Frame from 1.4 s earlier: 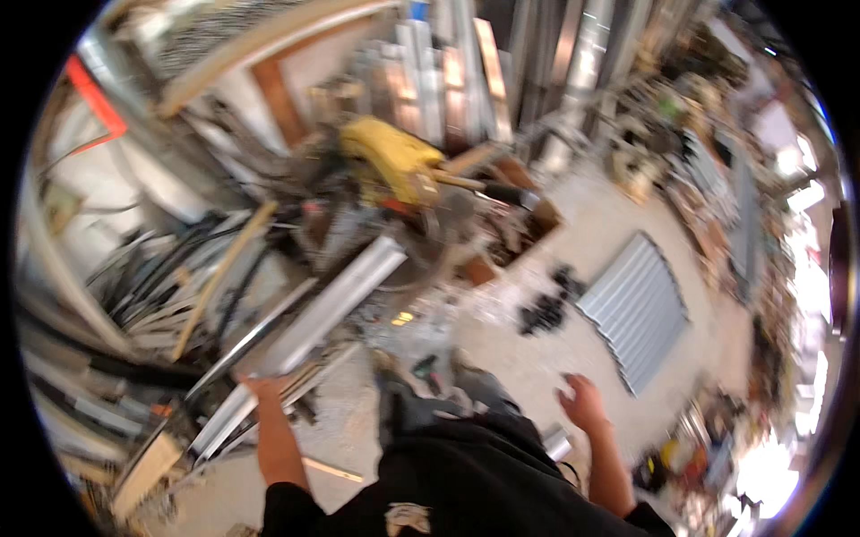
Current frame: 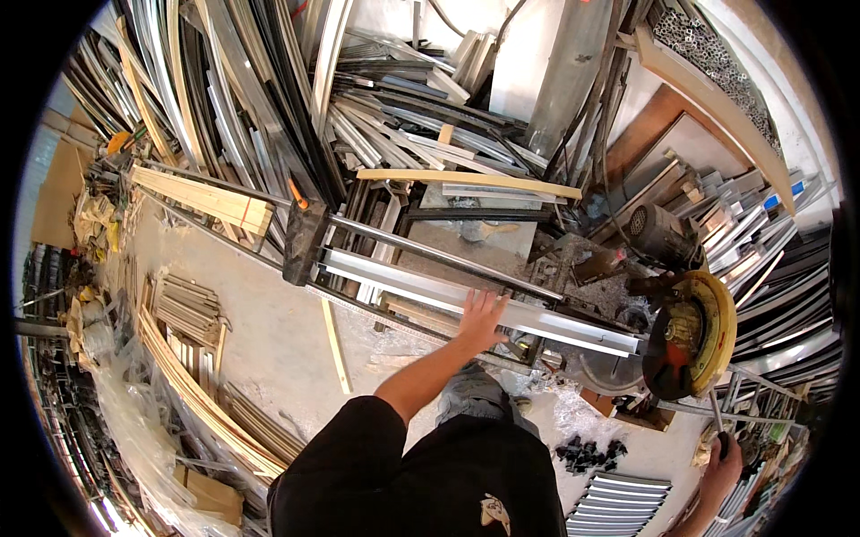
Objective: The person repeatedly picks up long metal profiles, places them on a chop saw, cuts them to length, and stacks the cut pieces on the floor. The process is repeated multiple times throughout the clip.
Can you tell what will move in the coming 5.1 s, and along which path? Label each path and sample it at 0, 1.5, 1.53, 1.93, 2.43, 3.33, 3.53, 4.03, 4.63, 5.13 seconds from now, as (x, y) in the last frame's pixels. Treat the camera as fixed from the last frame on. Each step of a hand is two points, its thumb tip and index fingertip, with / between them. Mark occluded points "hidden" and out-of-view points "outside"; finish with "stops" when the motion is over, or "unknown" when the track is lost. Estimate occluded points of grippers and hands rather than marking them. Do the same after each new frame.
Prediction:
silver metal profile: (477, 307) (492, 305) (491, 306) (492, 304) (495, 302) (498, 295) (525, 303) (573, 308) hidden hidden
yellow chop saw head with handle: (692, 336) (692, 339) (692, 337) (695, 341) (696, 337) (681, 337) (682, 322) (675, 322) (672, 323) (667, 324)
left hand: (504, 333)/(503, 293) (513, 326)/(519, 299) (512, 325)/(518, 299) (513, 325)/(520, 301) (511, 325)/(517, 299) (501, 314)/(515, 291) (495, 306)/(511, 279) (493, 291)/(509, 264) (500, 301)/(516, 273) (505, 304)/(522, 279)
right hand: (721, 442)/(729, 437) (711, 439)/(717, 436) (712, 437)/(718, 434) (713, 437)/(721, 432) (712, 439)/(720, 433) (669, 450)/(675, 447) (662, 447)/(665, 442) (649, 432)/(650, 437) (640, 430)/(642, 435) (628, 432)/(630, 435)

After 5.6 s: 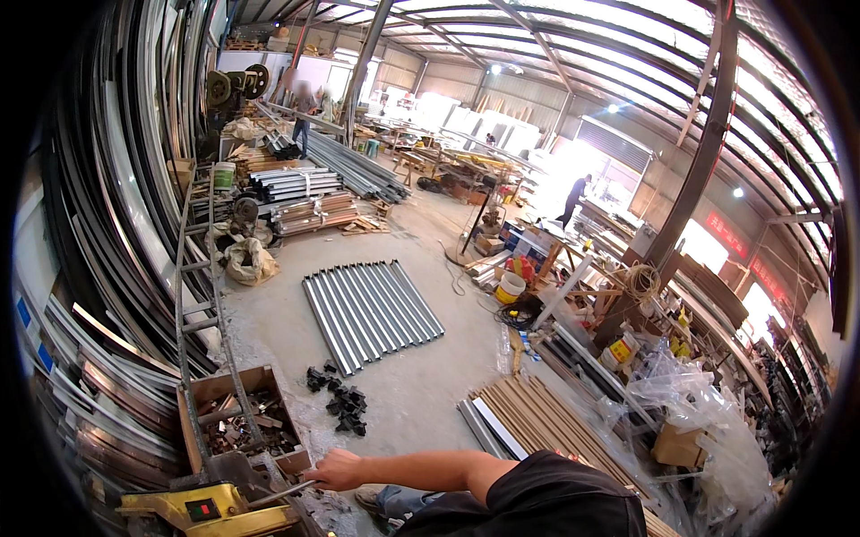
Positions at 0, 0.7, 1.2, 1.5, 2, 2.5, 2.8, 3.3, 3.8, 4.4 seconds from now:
silver metal profile: hidden hidden outside outside outside (453, 426) (491, 383) (501, 320) (454, 303) (423, 308)
yellow chop saw head with handle: (218, 514) (233, 518) (224, 501) (202, 517) (174, 529) stops
left hand: outside outside outside outside outside (444, 450)/(429, 434) (462, 385)/(468, 368) (445, 328)/(436, 328) (435, 383)/(425, 396) (441, 362)/(437, 374)
right hand: (319, 487)/(314, 479) (325, 493)/(326, 486) (321, 470)/(317, 458) (253, 479)/(267, 464) (363, 483)/(362, 469) (506, 386)/(498, 371) (543, 388)/(529, 371) (525, 357)/(524, 360) (469, 328)/(473, 329) (439, 326)/(441, 320)

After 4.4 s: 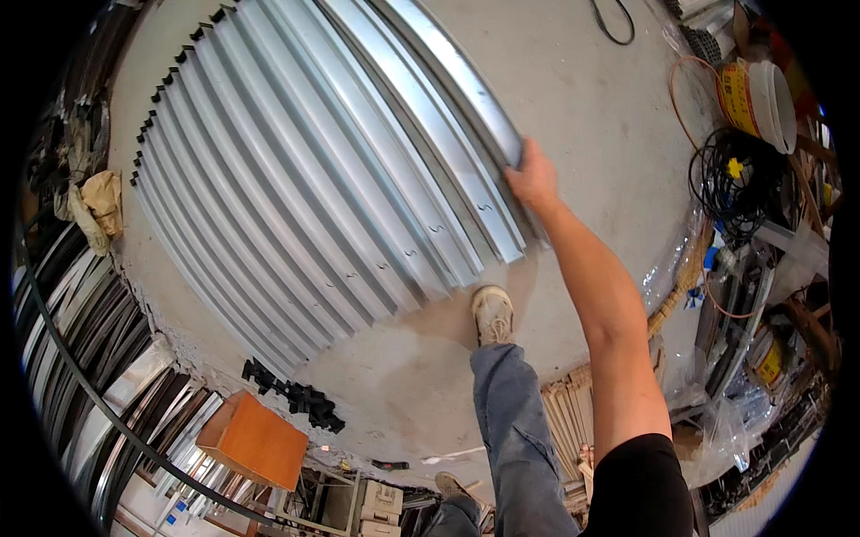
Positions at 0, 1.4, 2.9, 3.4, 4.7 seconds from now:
silver metal profile: hidden (514, 462) outside outside outside
left hand: (396, 519)/(390, 517) (201, 467)/(189, 450) outside outside outside
right hand: (513, 174)/(528, 142) (491, 408)/(477, 403) outside outside outside

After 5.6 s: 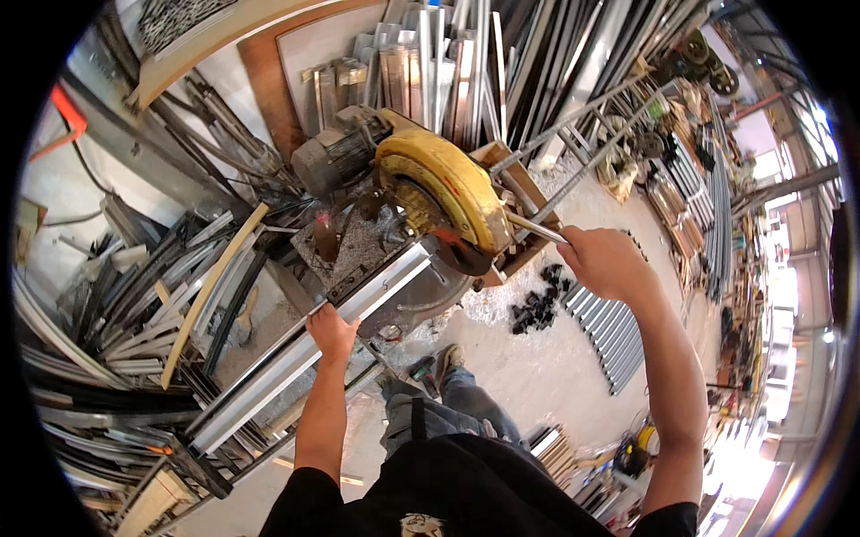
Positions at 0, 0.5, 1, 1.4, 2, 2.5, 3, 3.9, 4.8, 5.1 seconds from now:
silver metal profile: (309, 346) (314, 342) (326, 330) (322, 332) (336, 321) hidden hidden (379, 283) (333, 372) (476, 421)
yellow chop saw head with handle: (443, 191) (448, 218) (443, 212) (455, 215) (442, 201) (426, 206) (419, 212) (405, 228) (487, 210) (506, 228)
left hand: (357, 319)/(331, 308) (352, 326)/(329, 317) (348, 320)/(321, 311) (349, 320)/(323, 309) (337, 319)/(308, 298) (336, 312)/(303, 291) (346, 317)/(308, 298) (330, 317)/(303, 301) (304, 386)/(286, 366) (429, 422)/(420, 397)
right hand: (566, 250)/(574, 247) (549, 302)/(554, 293) (544, 303)/(544, 289) (563, 273)/(562, 262) (545, 314)/(549, 322) (506, 306)/(508, 300) (497, 314)/(502, 312) (476, 320)/(477, 314) (582, 271)/(588, 247) (549, 422)/(552, 415)

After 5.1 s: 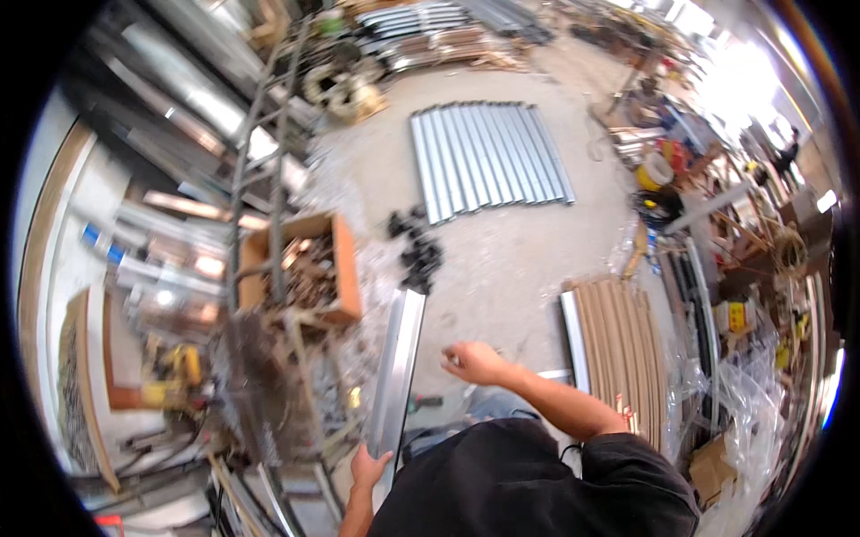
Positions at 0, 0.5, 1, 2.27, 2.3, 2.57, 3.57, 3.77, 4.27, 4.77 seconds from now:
silver metal profile: (384, 436) (565, 270) (606, 167) (559, 156) (560, 157) (565, 162) (563, 150) stops
silver metal profile: (575, 346) (575, 346) hidden hidden hidden hidden (528, 396) (527, 408) (544, 275) (507, 367)
left hand: (392, 454)/(371, 444) (515, 305)/(509, 281) (590, 192)/(596, 180) (562, 281)/(551, 298) (561, 280)/(549, 297) (518, 235)/(504, 246) (522, 179)/(513, 184) (562, 207)/(555, 207) (601, 287)/(581, 278) (528, 389)/(520, 388)
right hand: (443, 368)/(447, 355) (623, 287)/(630, 254) (640, 278)/(640, 258) (567, 202)/(570, 194) (565, 202)/(569, 194) (570, 199)/(578, 198) (544, 340)/(539, 342) (556, 352)/(550, 353) (541, 204)/(533, 213) (503, 288)/(485, 331)

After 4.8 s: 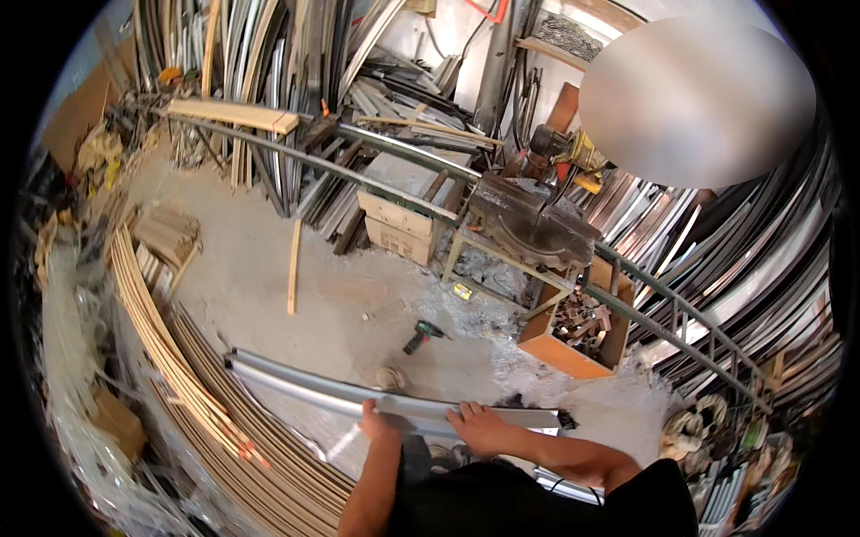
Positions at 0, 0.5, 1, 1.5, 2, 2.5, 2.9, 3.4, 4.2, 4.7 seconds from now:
silver metal profile: (390, 407) (402, 266) (415, 222) (412, 186) (422, 180) (420, 177) (424, 181) (431, 186) (441, 185) (441, 176)
yellow chop saw head with handle: (580, 161) (580, 161) (580, 161) (580, 161) (580, 161) (580, 161) (580, 161) (580, 161) (582, 162) (578, 186)
left hand: (370, 402)/(373, 399) (397, 260)/(374, 217) (378, 221)/(389, 198) (387, 183)/(393, 165) (413, 188)/(419, 172) (421, 188)/(428, 174) (417, 188)/(422, 175) (410, 186)/(417, 171) (477, 211)/(485, 185) (468, 205)/(480, 181)
right hand: (471, 447)/(453, 410) (443, 327)/(453, 298) (442, 259)/(454, 237) (472, 285)/(485, 293) (494, 307)/(509, 313) (512, 317)/(520, 321) (500, 315)/(515, 321) (488, 323)/(501, 333) (619, 182)/(630, 187) (586, 233)/(592, 236)

